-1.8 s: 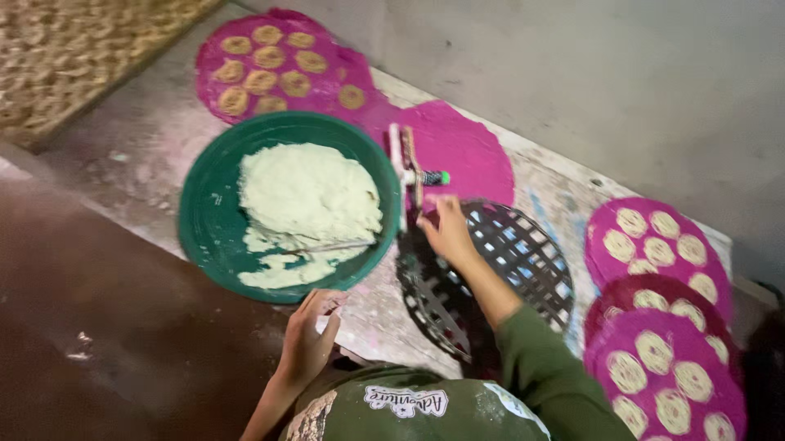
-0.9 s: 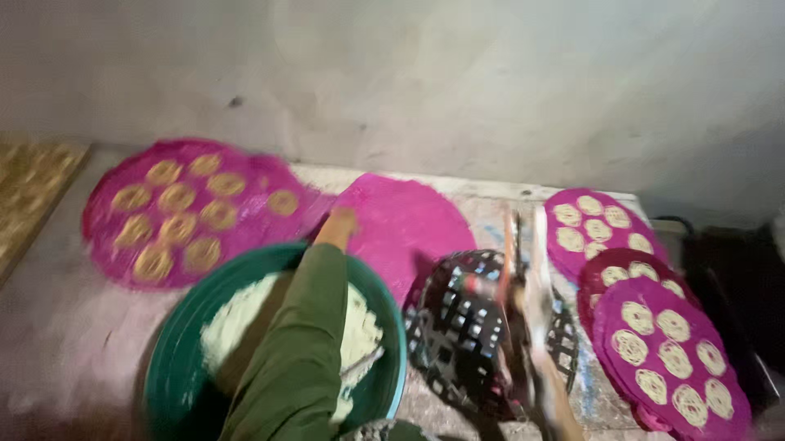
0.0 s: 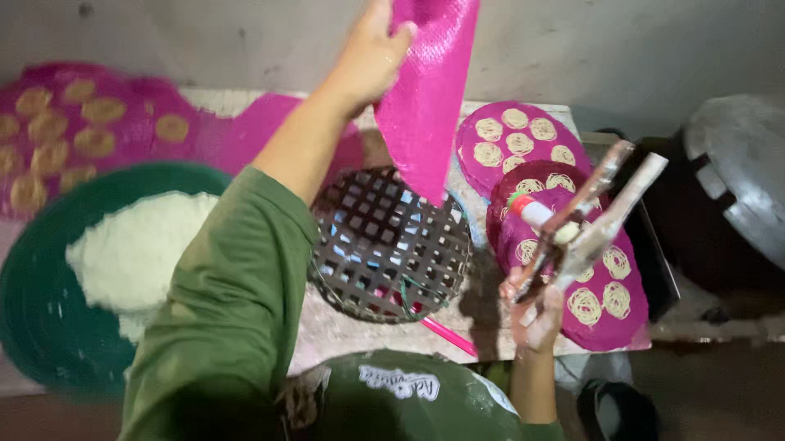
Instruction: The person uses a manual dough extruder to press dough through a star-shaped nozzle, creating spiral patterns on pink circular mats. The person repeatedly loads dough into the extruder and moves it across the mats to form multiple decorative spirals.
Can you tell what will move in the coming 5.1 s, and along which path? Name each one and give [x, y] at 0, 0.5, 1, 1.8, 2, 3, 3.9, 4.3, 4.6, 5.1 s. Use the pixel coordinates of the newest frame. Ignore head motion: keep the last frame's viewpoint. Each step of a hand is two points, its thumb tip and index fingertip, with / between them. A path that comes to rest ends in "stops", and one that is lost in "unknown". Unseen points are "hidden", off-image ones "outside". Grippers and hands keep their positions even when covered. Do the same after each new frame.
wooden dough extruder: [574, 243] [588, 231] [493, 247] [456, 211] [383, 253] [369, 209] [396, 190] [343, 199] [215, 336] [79, 297]
round pink mat: [427, 86] [392, 225] [373, 234] [380, 207] [388, 194] stops
long wooden spatula: [209, 282] [209, 282] [209, 282] [209, 282] [209, 282] [209, 282] [209, 282] [209, 282] [209, 282] [235, 270]
left hand: [415, 24]/outside [321, 205]/[322, 164] [328, 290]/[314, 273] [351, 257]/[291, 231] [289, 186]/[337, 173] [283, 166]/[303, 181] [338, 206]/[345, 206] [329, 235]/[317, 192] [251, 311]/[261, 264] [37, 318]/[74, 293]
right hand: [556, 290]/[528, 273] [573, 277]/[570, 249] [476, 287]/[480, 268] [481, 258]/[462, 240] [436, 263]/[419, 293] [400, 218]/[412, 237] [422, 205]/[427, 218] [376, 229]/[378, 214] [279, 325]/[254, 255] [183, 243]/[179, 219]

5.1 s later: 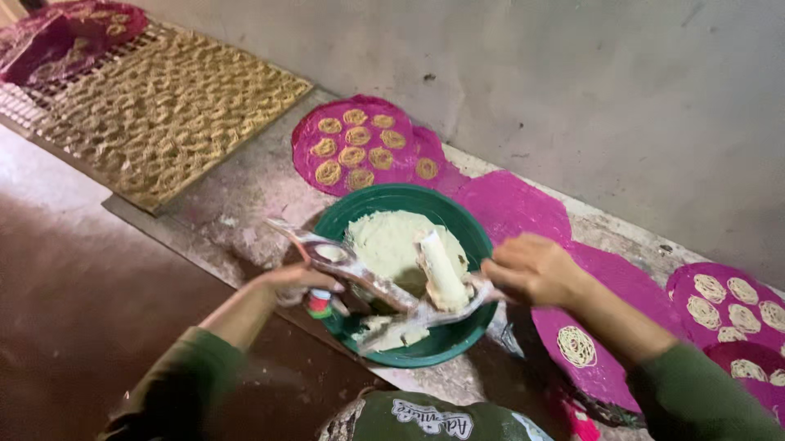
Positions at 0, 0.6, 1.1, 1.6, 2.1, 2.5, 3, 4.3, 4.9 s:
wooden dough extruder: [392, 294] [338, 246] [321, 247] [345, 229] [365, 256] [371, 247] [343, 270] [378, 279] [350, 241]
long wooden spatula: [446, 315] [441, 312] [446, 278] [424, 259] [449, 242] [414, 244] [464, 323] [460, 283] [416, 296]
left hand: [343, 290]/[361, 281] [341, 280]/[343, 267] [314, 288]/[334, 275] [350, 265]/[360, 257] [372, 285]/[357, 228] [386, 276]/[350, 208] [359, 289]/[321, 237] [387, 296]/[385, 255] [356, 260]/[344, 224]
right hand: [486, 294]/[491, 273] [416, 327]/[419, 316] [458, 279]/[450, 276] [419, 267]/[406, 239] [465, 252]/[449, 240] [437, 264]/[420, 237] [458, 327]/[438, 312] [425, 295]/[426, 291] [394, 292]/[386, 271]

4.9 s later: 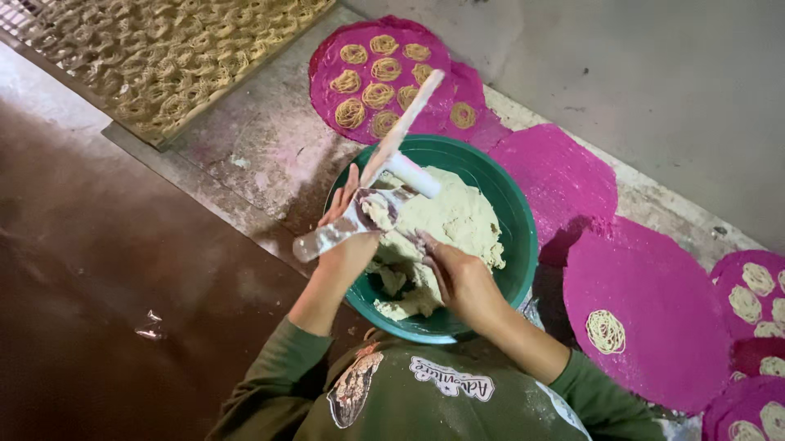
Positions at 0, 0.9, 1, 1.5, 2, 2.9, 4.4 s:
wooden dough extruder: [378, 198] [400, 220] [379, 209] [541, 279] [611, 406] [751, 401] [648, 330]
long wooden spatula: [448, 267] [481, 246] [490, 245] [465, 267] [443, 287] stops
left hand: [383, 220]/[372, 179] [400, 237]/[402, 200] [376, 224]/[362, 177] [492, 321]/[509, 302] [603, 416]/[589, 400] [557, 292]/[546, 272] [572, 222]/[608, 247]
right hand: [426, 263]/[418, 239] [445, 255]/[436, 235] [470, 248]/[459, 235] [705, 303]/[665, 209] outside/[721, 439] outside/[719, 414] [675, 359]/[655, 381]

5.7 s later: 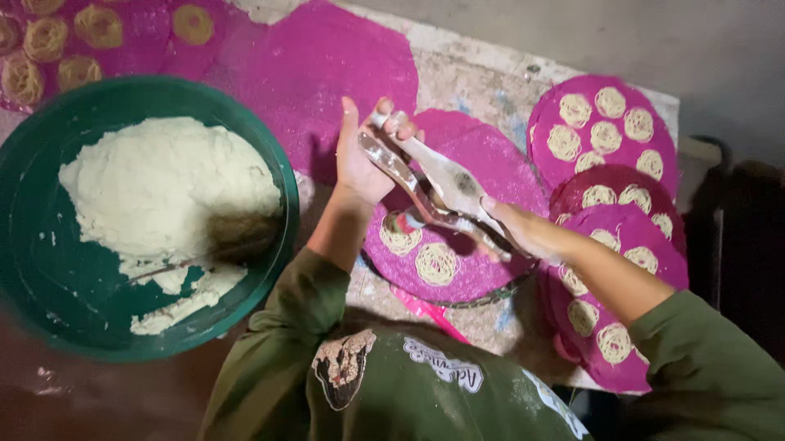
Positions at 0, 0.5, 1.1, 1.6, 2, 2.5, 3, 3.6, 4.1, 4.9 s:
wooden dough extruder: [444, 194] [435, 162] [441, 143] [451, 131] [504, 163] [525, 194] [523, 200] [517, 202] [516, 205] [460, 128]
left hand: [340, 101]/[383, 112] [336, 91]/[359, 112] [345, 70]/[370, 88] [385, 140]/[381, 128] [371, 199]/[368, 189] [380, 201]/[389, 199] [370, 206]/[383, 206] [363, 206]/[372, 195] [377, 196]/[378, 190] [393, 48]/[400, 69]
right hand: [487, 198]/[483, 243] [469, 171]/[471, 194] [475, 156]/[475, 172] [481, 156]/[479, 172] [534, 201]/[495, 203] [550, 241]/[511, 221] [548, 244]/[507, 231] [542, 247]/[503, 230] [539, 249]/[499, 234] [495, 141]/[496, 166]

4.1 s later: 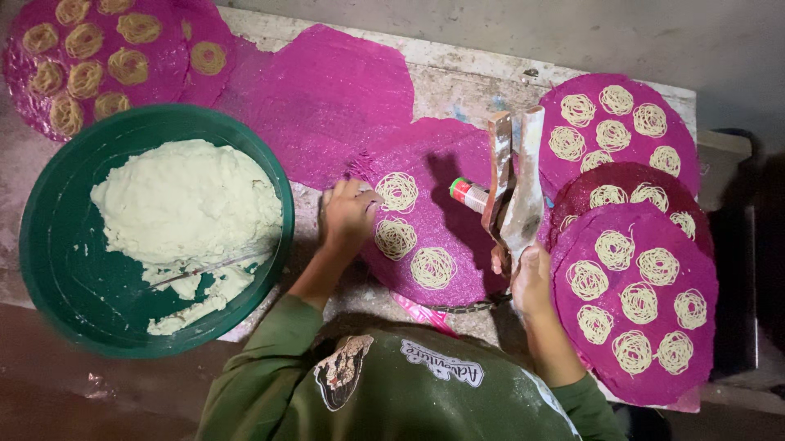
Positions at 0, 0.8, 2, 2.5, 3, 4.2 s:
wooden dough extruder: [514, 206] [452, 132] [473, 116] [492, 95] [289, 331] [51, 259]
long wooden spatula: [208, 268] [208, 268] [208, 268] [208, 268] hidden [234, 235]
left hand: [377, 203]/[379, 197] [382, 60]/[390, 80] [402, 74]/[443, 99] [431, 129]/[417, 101] [343, 412]/[351, 420] [82, 277]/[60, 264]
right hand: [538, 251]/[501, 237] [489, 143]/[495, 168] [505, 131]/[508, 155] [519, 119]/[515, 143] [381, 331]/[383, 257] [235, 255]/[243, 251]

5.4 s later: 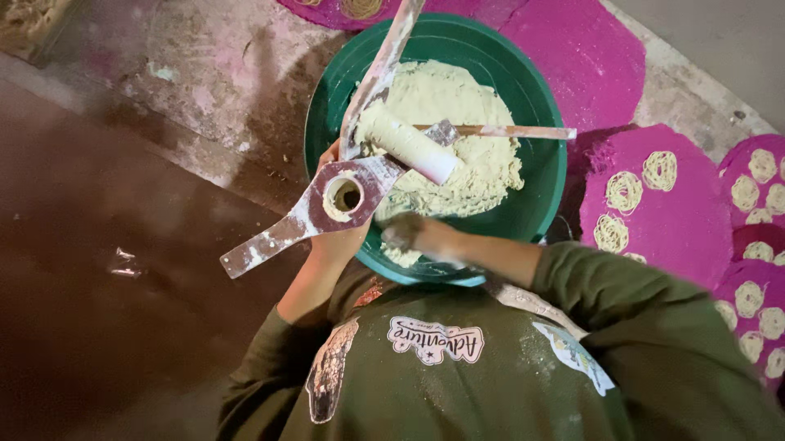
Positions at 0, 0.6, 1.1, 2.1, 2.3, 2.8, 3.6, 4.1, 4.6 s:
wooden dough extruder: [353, 181] [350, 172] [348, 181] [350, 171] [347, 173] [344, 174] [349, 159] [412, 172] [405, 160]
long wooden spatula: [497, 131] [497, 131] [497, 131] [497, 131] [497, 131] [476, 212] [482, 260] [523, 176] [518, 191]
left hand: [380, 186]/[353, 148] [381, 181]/[353, 145] [376, 185]/[356, 158] [377, 180]/[357, 154] [376, 182]/[357, 155] [371, 181]/[352, 156] [372, 172]/[348, 128] [429, 209]/[428, 150] [415, 188]/[418, 145]
right hand: [390, 240]/[387, 220] [374, 222]/[359, 206] [447, 254]/[409, 218] [407, 246]/[378, 213] [438, 180]/[425, 158] [492, 223]/[475, 208] [504, 268]/[474, 254] [486, 199]/[475, 189] [452, 199]/[445, 186]

